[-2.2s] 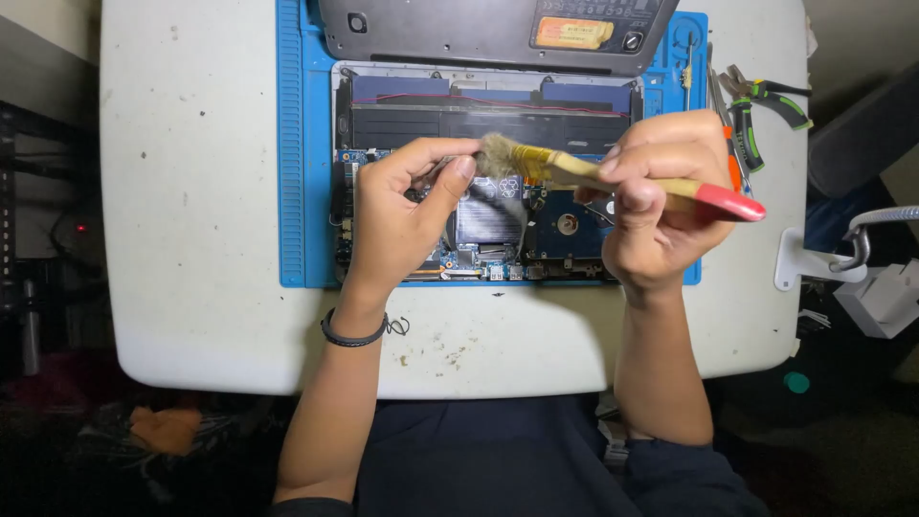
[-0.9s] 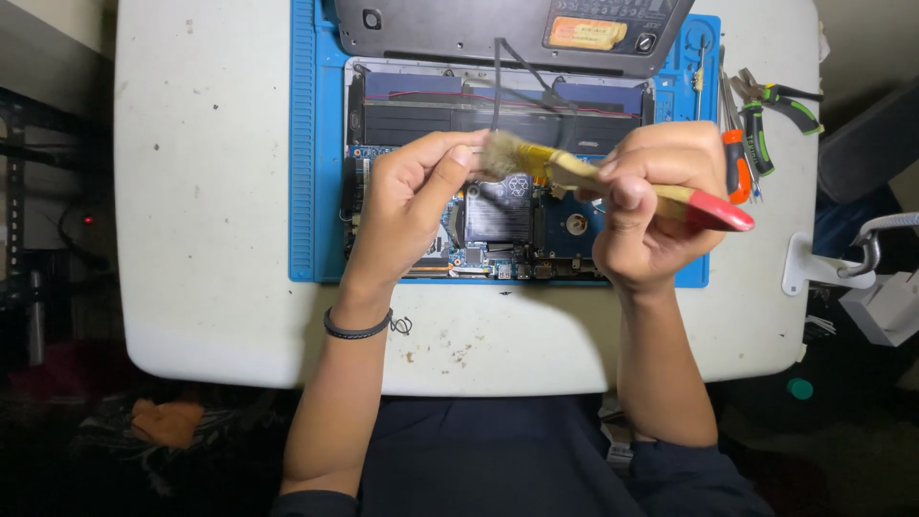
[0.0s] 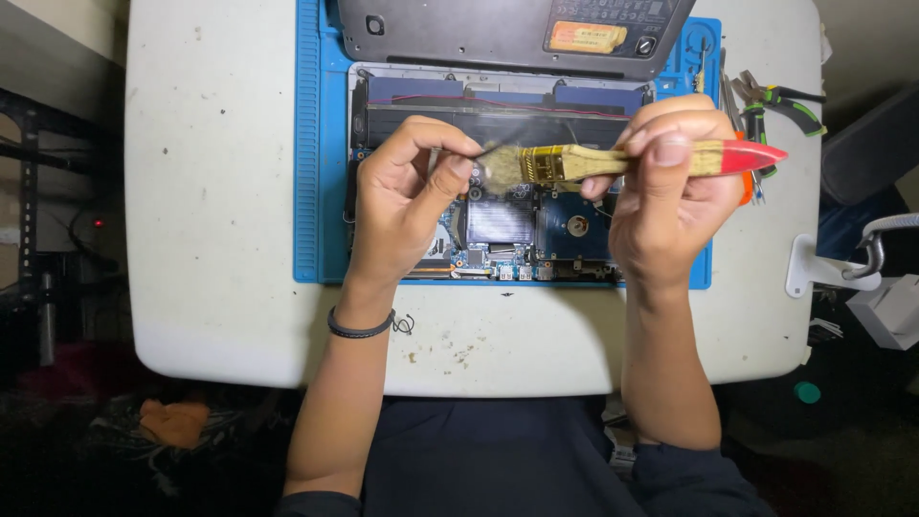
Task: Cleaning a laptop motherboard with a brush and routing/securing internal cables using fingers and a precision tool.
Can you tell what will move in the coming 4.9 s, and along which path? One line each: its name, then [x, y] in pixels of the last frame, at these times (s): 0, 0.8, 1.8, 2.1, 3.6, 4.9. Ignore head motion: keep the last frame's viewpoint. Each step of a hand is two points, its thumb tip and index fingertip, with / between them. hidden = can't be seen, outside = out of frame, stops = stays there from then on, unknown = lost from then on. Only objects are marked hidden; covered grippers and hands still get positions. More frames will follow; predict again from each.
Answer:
wooden paintbrush with red tip: [617, 162] [536, 179] [523, 199] [557, 189] [487, 214] [500, 161]
black and silver cable with white connectors: [495, 148] [454, 65] [413, 54] [390, 54] [431, 65] [350, 79]
left hand: [466, 158]/[471, 153] [430, 164]/[439, 159] [419, 134]/[421, 136] [397, 126]/[394, 137] [363, 129]/[354, 130] [368, 108]/[376, 101]
right hand: [671, 135]/[640, 142] [525, 178]/[510, 171] [629, 186]/[616, 179] [625, 158]/[609, 169] [554, 201]/[519, 204] [535, 138]/[554, 133]

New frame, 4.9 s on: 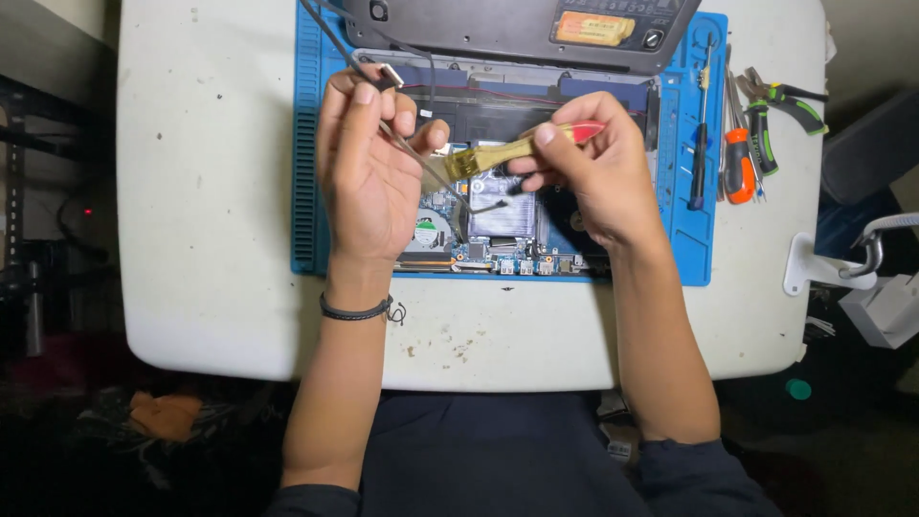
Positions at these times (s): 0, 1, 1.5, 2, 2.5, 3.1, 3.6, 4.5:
black and silver cable with white connectors: [352, 65] [389, 89] [472, 93] [478, 108] [538, 33] [539, 28] [598, 20] [536, 54]
left hand: [370, 95]/[378, 88] [438, 109]/[436, 102] [508, 150]/[504, 94] [465, 125]/[462, 128] [437, 103]/[412, 61] [458, 130]/[453, 127] [444, 118]/[448, 107] [423, 123]/[411, 103]
right hand: [538, 130]/[557, 125] [558, 204]/[545, 180] [570, 186]/[561, 178] [593, 181]/[574, 194] [622, 166]/[601, 168] [580, 99]/[560, 110] [619, 107]/[593, 124] [620, 146]/[617, 162]

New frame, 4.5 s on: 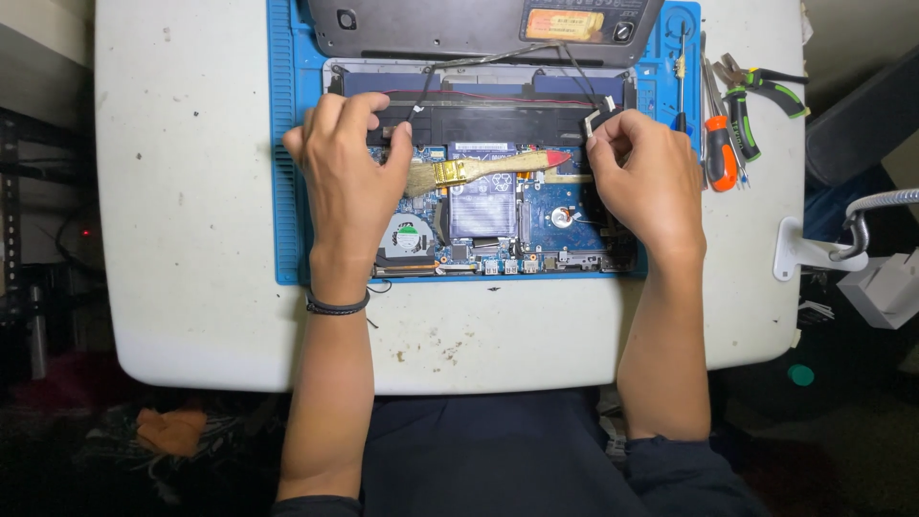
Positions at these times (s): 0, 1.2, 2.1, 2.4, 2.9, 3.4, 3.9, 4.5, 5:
black and silver cable with white connectors: [510, 53] [461, 60] [478, 74] [474, 77] [484, 72] [479, 67] [513, 37] [538, 169] [478, 87]
left hand: [402, 127]/[388, 108] [387, 133]/[379, 130] [373, 134]/[376, 152] [372, 131]/[371, 151] [333, 145]/[358, 137] [382, 148]/[381, 147] [445, 137]/[446, 125] [524, 152]/[529, 106] [428, 111]/[445, 128]
right hand: [601, 140]/[599, 157] [548, 126]/[564, 99] [572, 114]/[578, 131] [567, 120]/[574, 129] [564, 101]/[552, 112] [556, 132]/[559, 123] [462, 150]/[479, 94] [654, 183]/[666, 139] [722, 76]/[736, 72]

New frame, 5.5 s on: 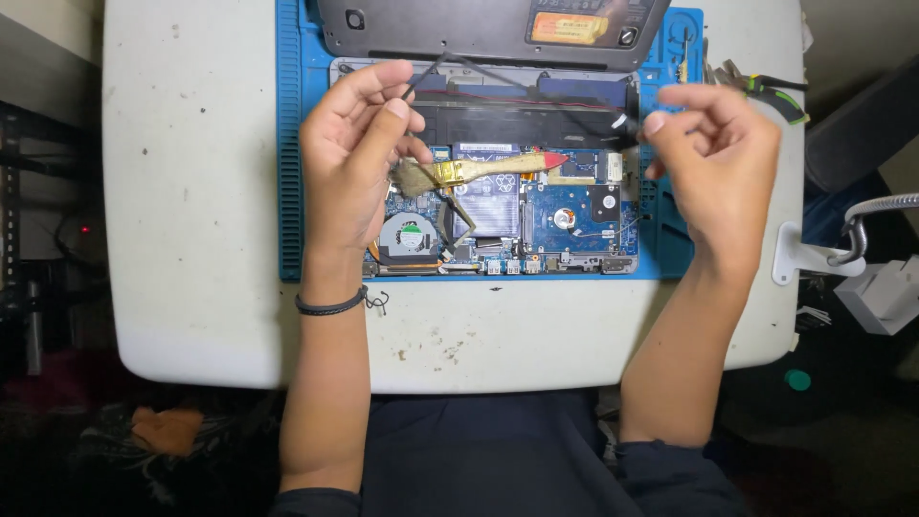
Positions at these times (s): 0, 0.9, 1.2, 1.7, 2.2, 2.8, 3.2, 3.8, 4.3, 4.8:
black and silver cable with white connectors: [431, 69] [485, 72] [484, 77] [507, 118] [521, 100] [531, 99] [532, 102] [539, 100] stops
left hand: [402, 104]/[407, 72] [451, 107]/[439, 86] [462, 90]/[451, 75] [453, 174]/[437, 137] [449, 128]/[459, 127] [483, 124]/[488, 112] [548, 232]/[553, 228] [555, 261]/[548, 261] [554, 259]/[539, 248] [551, 264]/[533, 246]
right hand: [657, 117]/[659, 100] [599, 105]/[573, 107] [590, 128]/[582, 142] [615, 130]/[600, 148] [632, 151]/[634, 184] [621, 190]/[626, 191] [607, 234]/[602, 225] [589, 246]/[589, 239] [567, 258]/[576, 252] [567, 263]/[579, 253]

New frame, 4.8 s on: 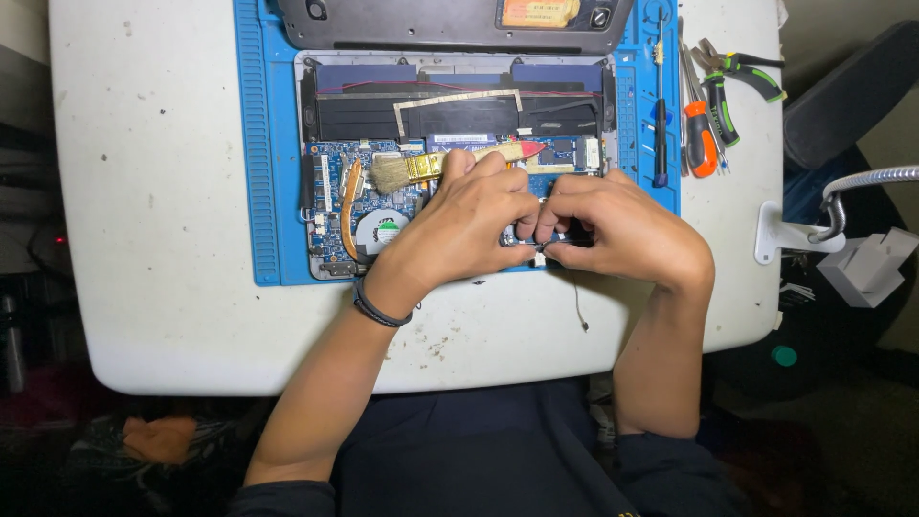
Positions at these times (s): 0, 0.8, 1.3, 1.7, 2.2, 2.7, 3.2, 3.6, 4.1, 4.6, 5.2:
black and silver cable with white connectors: [515, 92] [515, 93] [515, 93] [516, 95] [515, 95] [516, 96] [517, 95] [518, 98] [526, 101] [521, 102] [496, 102]
thin gray wire: [576, 296] [576, 296] [576, 296] [576, 296] [576, 296] [575, 290] [586, 291] [537, 148] [467, 121] [486, 123] [477, 156]
left hand: [534, 255]/[515, 238] [531, 262]/[521, 238] [528, 264]/[532, 242] [526, 264]/[538, 237] [534, 253]/[543, 238] [555, 237]/[558, 250] [571, 244]/[571, 242] [471, 124]/[482, 129] [401, 113]/[410, 113] [418, 107]/[422, 108] [351, 135]/[377, 127]
right hand: [550, 254]/[561, 243] [571, 241]/[582, 235] [571, 247]/[576, 241] [568, 244]/[582, 239] [572, 232]/[587, 233] [589, 187]/[584, 187] [592, 179]/[585, 178] [611, 127]/[600, 89] [600, 121]/[599, 116] [524, 126]/[518, 88] [477, 173]/[481, 148]

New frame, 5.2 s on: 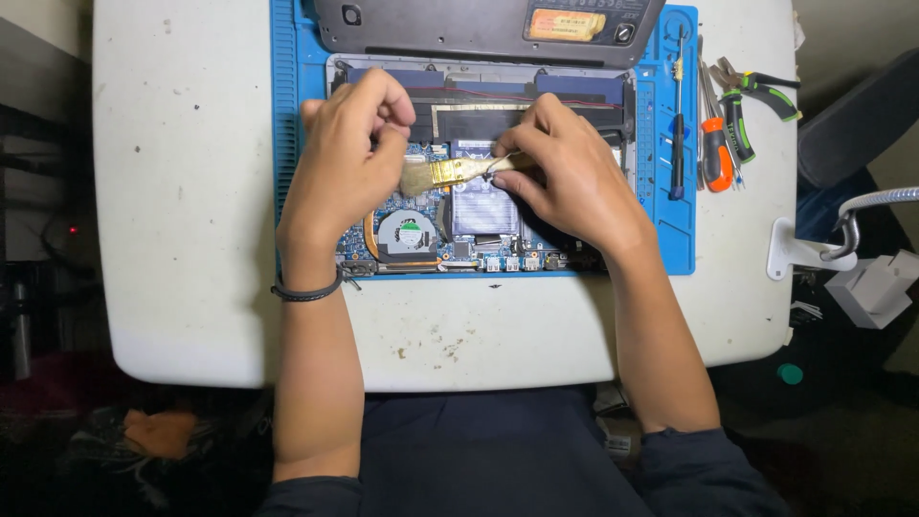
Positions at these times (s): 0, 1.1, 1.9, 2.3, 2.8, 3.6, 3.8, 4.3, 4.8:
black and silver cable with white connectors: [520, 108] [525, 107] [533, 109] [552, 110] stops
black precision screwdriver with blue cap: [678, 119] [678, 119] [678, 119] [678, 119] [678, 119] [678, 119] [709, 105] [744, 53] [545, 94]
left hand: [379, 134]/[405, 127] [419, 136]/[424, 131] [434, 138]/[430, 138] [430, 130]/[428, 136] [520, 169]/[539, 124] [595, 230]/[616, 198] [583, 205]/[602, 174] [502, 118]/[503, 66] [459, 92]/[466, 74]
right hand: [498, 176]/[503, 152] [522, 144]/[503, 135] [512, 158]/[492, 152] [582, 136]/[564, 132] [661, 138]/[670, 149] [669, 165]/[671, 155] [699, 151]/[698, 135] [770, 115]/[776, 112] [630, 126]/[641, 121]

